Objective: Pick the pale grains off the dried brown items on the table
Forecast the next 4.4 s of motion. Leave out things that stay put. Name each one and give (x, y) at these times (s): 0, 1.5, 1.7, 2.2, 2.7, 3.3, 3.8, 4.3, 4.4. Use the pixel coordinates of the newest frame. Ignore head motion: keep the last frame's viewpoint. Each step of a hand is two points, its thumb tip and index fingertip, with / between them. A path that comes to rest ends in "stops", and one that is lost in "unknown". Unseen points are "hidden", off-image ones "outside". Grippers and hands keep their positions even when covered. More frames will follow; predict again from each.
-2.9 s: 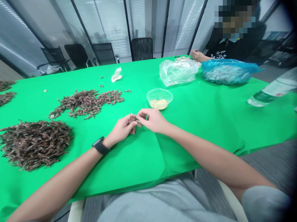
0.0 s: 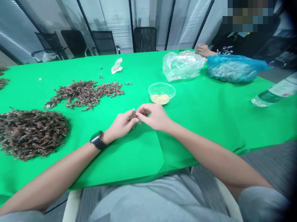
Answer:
small dried brown sprig with pale grains: (134, 114) (133, 119) (133, 118) (133, 120) (133, 118) (131, 115) (132, 118) stops
left hand: (140, 119)/(137, 121) (135, 123)/(126, 129) (136, 123)/(127, 128) (136, 125)/(134, 129) (136, 123)/(128, 128) (133, 118)/(130, 128) (134, 120)/(130, 132) (134, 122)/(130, 133) (135, 123)/(130, 132)
right hand: (137, 115)/(137, 117) (136, 119)/(136, 121) (135, 118)/(136, 120) (133, 124)/(136, 124) (135, 118)/(136, 120) (134, 115)/(136, 118) (134, 118)/(134, 120) stops

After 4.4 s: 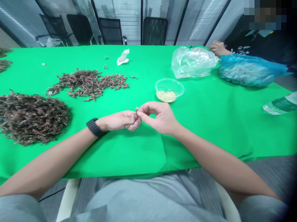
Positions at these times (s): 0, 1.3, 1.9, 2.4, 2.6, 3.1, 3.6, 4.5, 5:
left hand: (139, 119)/(133, 128) (140, 123)/(132, 128) (140, 116)/(132, 122) (138, 118)/(132, 125) (139, 116)/(133, 123) (133, 112)/(136, 118) (137, 113)/(137, 116) (140, 111)/(138, 121) (141, 115)/(140, 121)
right hand: (139, 115)/(140, 117) (139, 115)/(139, 117) (140, 113)/(140, 117) (140, 115)/(140, 118) (139, 115)/(140, 117) (139, 117)/(142, 117) (142, 119)/(144, 118) (141, 108)/(143, 109) (140, 106)/(142, 107)

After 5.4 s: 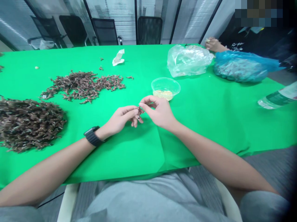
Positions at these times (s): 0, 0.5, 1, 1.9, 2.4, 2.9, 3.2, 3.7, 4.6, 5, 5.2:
small dried brown sprig with pale grains: (140, 111) (138, 109) (138, 109) (138, 110) (138, 106) stops
left hand: (140, 111)/(141, 117) (140, 110)/(140, 115) (140, 111)/(140, 117) (137, 109)/(138, 117) (139, 111)/(139, 112) (138, 113)/(140, 111) (139, 112)/(141, 109) (137, 112)/(140, 106) (138, 112)/(140, 111) (138, 112)/(140, 110) (137, 114)/(140, 108)

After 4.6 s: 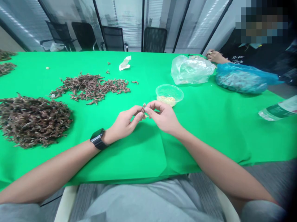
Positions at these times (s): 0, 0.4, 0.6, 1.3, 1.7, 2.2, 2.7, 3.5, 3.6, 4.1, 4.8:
small dried brown sprig with pale grains: (143, 109) (143, 109) (144, 109) (144, 111) (143, 112) (141, 111) (134, 114) (133, 114) (134, 115) (136, 112) (142, 112)
left hand: (143, 115)/(145, 115) (144, 115)/(145, 114) (142, 117)/(144, 112) (143, 117)/(145, 118) (144, 117)/(145, 117) (140, 113)/(143, 114) (144, 114)/(136, 117) (141, 113)/(140, 114) (142, 115)/(141, 115) (138, 111)/(140, 114) (144, 115)/(143, 115)

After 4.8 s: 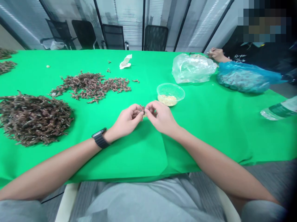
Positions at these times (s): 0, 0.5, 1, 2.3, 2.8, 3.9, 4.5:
small dried brown sprig with pale grains: (142, 110) (142, 111) (143, 110) (137, 106) (139, 106) (143, 111) (143, 111)
left hand: (145, 113)/(144, 113) (145, 114)/(144, 114) (145, 113)/(144, 115) (140, 109)/(140, 109) (141, 108)/(140, 109) (145, 114)/(145, 114) (145, 114)/(145, 113)
right hand: (146, 111)/(146, 112) (146, 111)/(145, 113) (145, 111)/(146, 109) (150, 116)/(149, 116) (150, 114)/(151, 117) (145, 110)/(145, 112) (145, 110)/(146, 112)

